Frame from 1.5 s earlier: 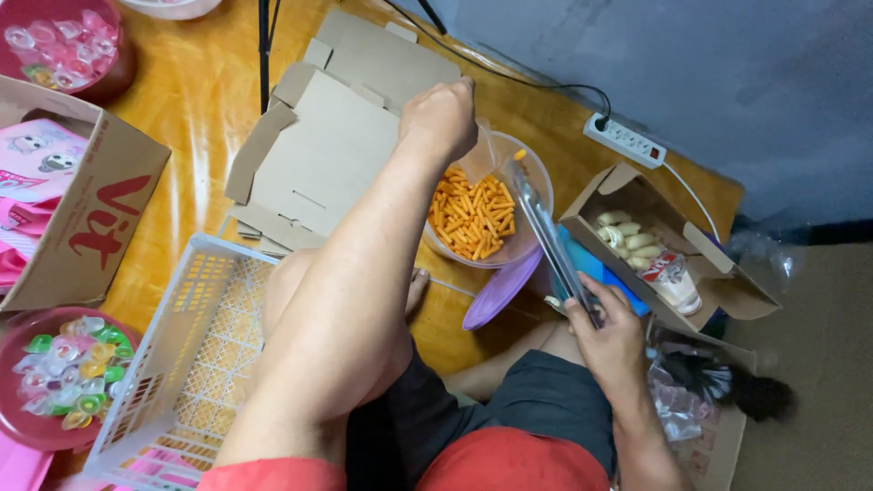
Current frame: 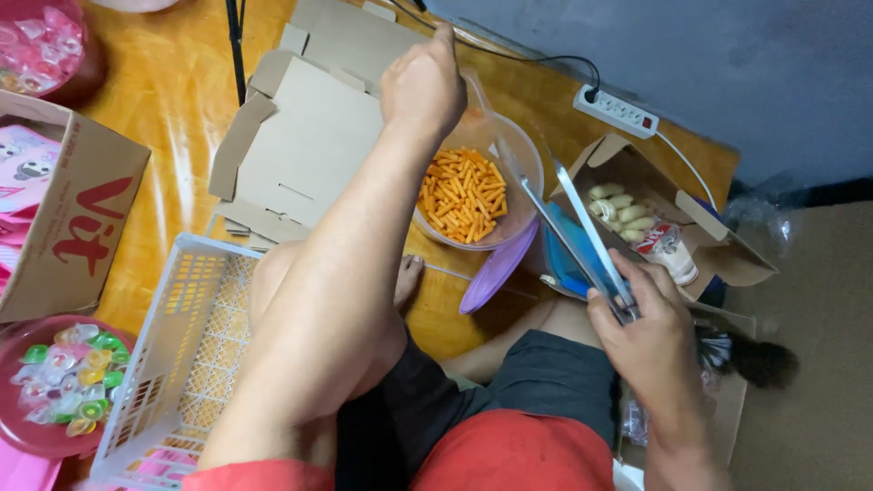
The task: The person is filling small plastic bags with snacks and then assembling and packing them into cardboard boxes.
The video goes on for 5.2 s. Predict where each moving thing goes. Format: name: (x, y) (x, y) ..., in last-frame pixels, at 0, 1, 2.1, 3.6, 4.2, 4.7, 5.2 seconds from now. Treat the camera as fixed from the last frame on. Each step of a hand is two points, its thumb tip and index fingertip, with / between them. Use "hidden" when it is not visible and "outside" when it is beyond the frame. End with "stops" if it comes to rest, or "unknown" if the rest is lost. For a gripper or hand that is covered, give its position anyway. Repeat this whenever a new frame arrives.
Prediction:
metal tongs: (580, 243) (462, 222) (542, 205) (487, 232) (453, 215) (472, 222) (454, 217)
small clear plastic bag: (472, 120) (475, 130) (468, 142) (462, 121) (463, 126) (465, 131) (458, 130)
left hand: (435, 70)/(440, 47) (447, 91)/(449, 80) (443, 103)/(447, 91) (438, 80)/(438, 68) (438, 84)/(441, 73) (441, 91)/(445, 79) (434, 92)/(436, 81)
right hand: (594, 297)/(613, 256) (485, 247)/(490, 237) (575, 291)/(588, 253) (515, 269)/(520, 249) (475, 240)/(486, 232) (502, 255)/(504, 241) (477, 242)/(483, 237)

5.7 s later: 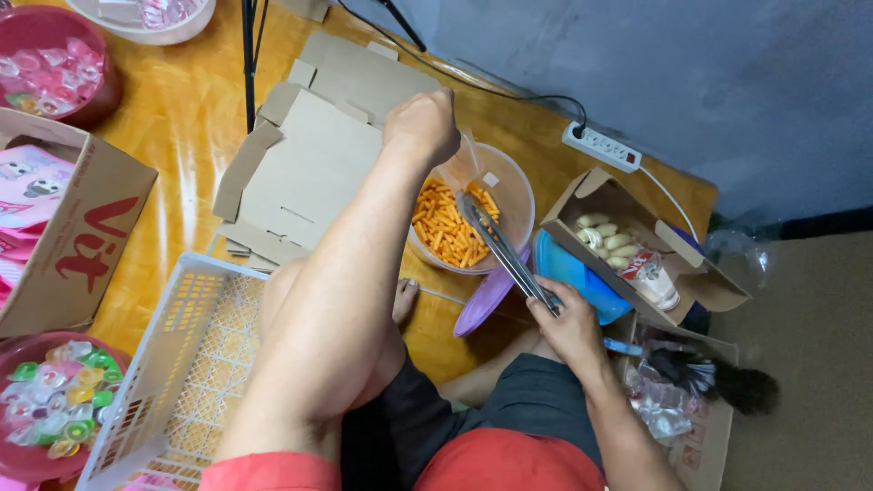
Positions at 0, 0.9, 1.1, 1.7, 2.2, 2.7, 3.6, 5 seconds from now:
metal tongs: (507, 251) (531, 253) (534, 254) (543, 257) (552, 263) (566, 251) (451, 233) (466, 229)
small clear plastic bag: (460, 162) (460, 177) (462, 179) (479, 176) (472, 181) (474, 152) (468, 140) (461, 151)
left hand: (438, 124)/(440, 118) (457, 144)/(452, 132) (461, 144)/(454, 133) (475, 155)/(469, 134) (466, 152)/(467, 134) (469, 127)/(463, 105) (450, 103)/(449, 98) (446, 113)/(446, 108)
right hand: (534, 302)/(537, 281) (564, 327)/(570, 291) (569, 329)/(576, 292) (574, 323)/(581, 284) (586, 336)/(596, 291) (596, 324)/(614, 283) (470, 260)/(478, 247) (490, 259)/(493, 243)

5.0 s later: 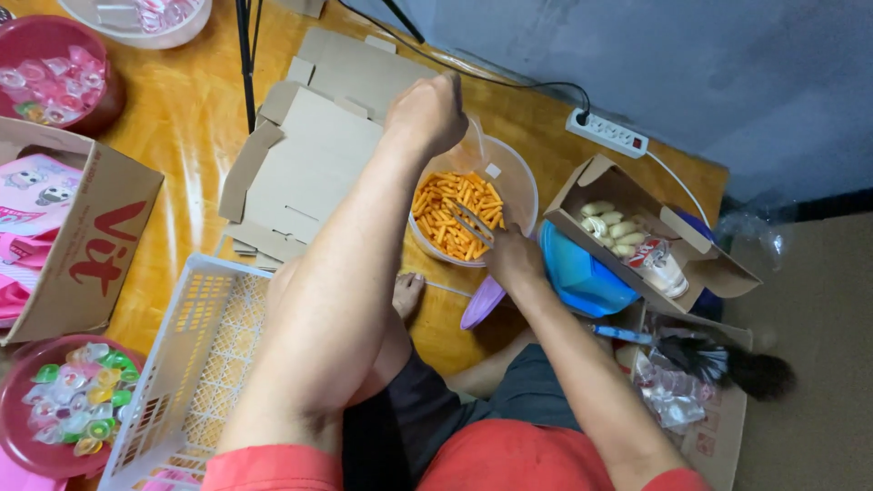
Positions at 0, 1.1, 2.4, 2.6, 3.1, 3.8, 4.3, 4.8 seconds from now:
metal tongs: (472, 225) (541, 227) (558, 243) (574, 254) (477, 215) (488, 213) (479, 218) (516, 252)
small clear plastic bag: (462, 147) (470, 167) (467, 170) (453, 140) (510, 137) (534, 135) (494, 139) (462, 153)
left hand: (445, 109)/(445, 104) (455, 141)/(456, 135) (459, 131)/(466, 119) (428, 106)/(433, 88) (488, 97)/(491, 86) (516, 89)/(519, 78) (474, 105)/(478, 90) (439, 121)/(445, 107)
right hand: (497, 254)/(499, 238) (573, 309)/(581, 272) (583, 299)/(596, 259) (600, 315)/(619, 272) (488, 245)/(498, 221) (489, 236)/(492, 213) (496, 243)/(502, 243) (543, 305)/(547, 280)

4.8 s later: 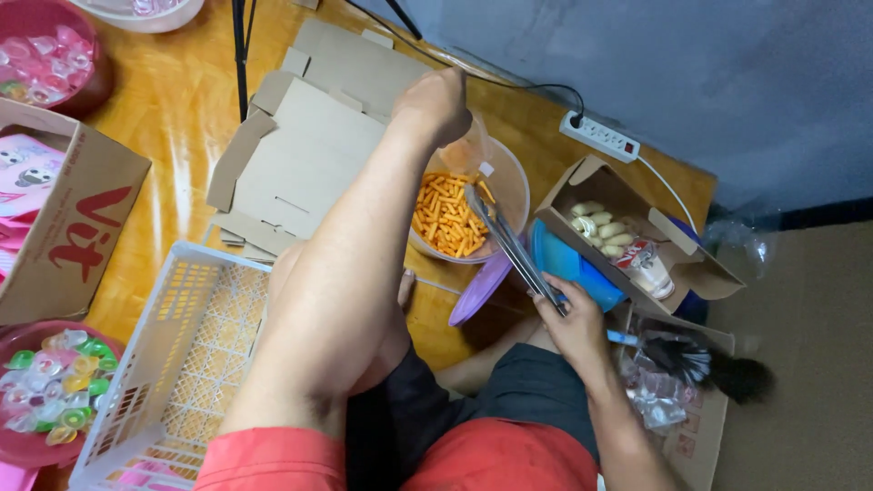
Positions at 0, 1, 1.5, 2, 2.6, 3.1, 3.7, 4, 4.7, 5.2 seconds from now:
metal tongs: (514, 248) (559, 243) (470, 236) (454, 220) (476, 229) (543, 238) (534, 218) (541, 239) (532, 246) (455, 220)
small clear plastic bag: (467, 147) (470, 134) (470, 129) (477, 126) (474, 132) (459, 140) (465, 165) (459, 168) (465, 115) (468, 119)
orange snack stick: hidden hidden hidden hidden hidden (505, 156) (503, 119) (476, 152) hidden hidden
left hand: (445, 114)/(451, 100) (449, 94)/(453, 86) (453, 90)/(455, 81) (455, 88)/(457, 78) (455, 95)/(457, 86) (434, 112)/(440, 102) (464, 133)/(457, 137) (455, 139)/(451, 145) (439, 72)/(440, 69) (442, 85)/(446, 77)
right hand: (539, 301)/(544, 277) (577, 302)/(593, 268) (494, 263)/(504, 268) (474, 239)/(487, 246) (497, 259)/(502, 250) (574, 304)/(578, 277) (568, 299)/(574, 268) (572, 311)/(582, 276) (555, 296)/(567, 265) (479, 249)/(481, 232)

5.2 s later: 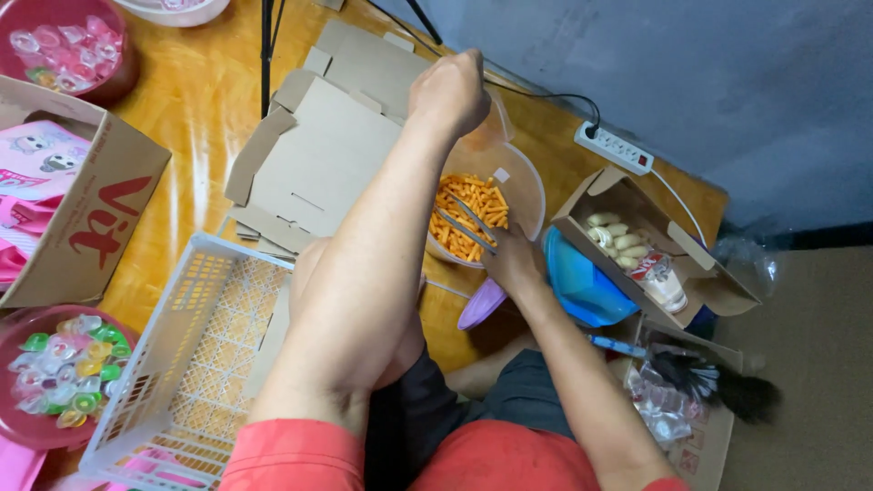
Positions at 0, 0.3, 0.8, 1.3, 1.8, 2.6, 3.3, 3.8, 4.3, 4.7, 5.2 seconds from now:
metal tongs: (468, 224) (471, 228) (556, 227) (548, 214) (579, 220) (642, 173) (791, 189) (801, 241) (752, 278) (761, 300) (779, 317)
small clear plastic bag: (488, 124) (485, 127) (481, 133) (479, 149) (486, 149) (524, 157) (626, 273) (632, 308) (607, 335) (597, 354) (610, 286)
orange snack stick: hidden hidden (519, 140) (512, 117) hidden hidden hidden hidden hidden hidden hidden
left hand: (465, 90)/(469, 82) (462, 92)/(464, 83) (457, 95)/(463, 77) (468, 118)/(471, 120) (468, 120)/(473, 118) (536, 112)/(517, 110) (673, 290)/(664, 233) (651, 300)/(659, 292) (617, 326)/(629, 321) (585, 312)/(588, 312) (595, 298)/(593, 292)
right hand: (491, 254)/(493, 237) (494, 255)/(493, 242) (577, 311)/(586, 280) (574, 304)/(586, 269) (603, 303)/(621, 265) (627, 286)/(629, 262) (677, 270)/(664, 279) (674, 311)/(670, 312) (639, 337)/(641, 328) (639, 345)/(647, 339) (658, 350)/(667, 358)

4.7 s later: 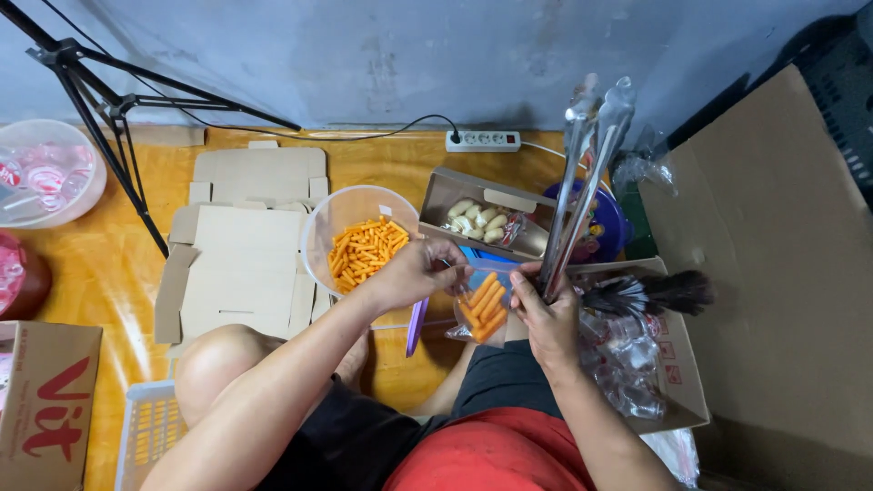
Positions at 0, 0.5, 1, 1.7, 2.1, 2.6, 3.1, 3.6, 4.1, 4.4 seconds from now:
metal tongs: (577, 191) (594, 197) (572, 193) (604, 195) (641, 192) (692, 185) (651, 170) (616, 192) (600, 199) (606, 201)
small clear plastic bag: (483, 301) (462, 242) (469, 235) (443, 210) (445, 211) (445, 211) (445, 211) hidden hidden hidden
left hand: (460, 273)/(464, 272) (459, 258)/(456, 254) (467, 278)/(464, 280) (479, 254)/(464, 223) (486, 265)/(471, 238) (474, 193)/(464, 190) (435, 208)/(428, 196) (467, 254)/(444, 192) (479, 251)/(480, 220) (481, 246)/(490, 235)
right hand: (515, 276)/(520, 268) (529, 272)/(541, 275) (504, 260)/(519, 268) (539, 269)/(548, 276) (568, 263)/(579, 269) (603, 243)/(616, 255) (579, 219)/(584, 229) (562, 239)/(574, 254) stops

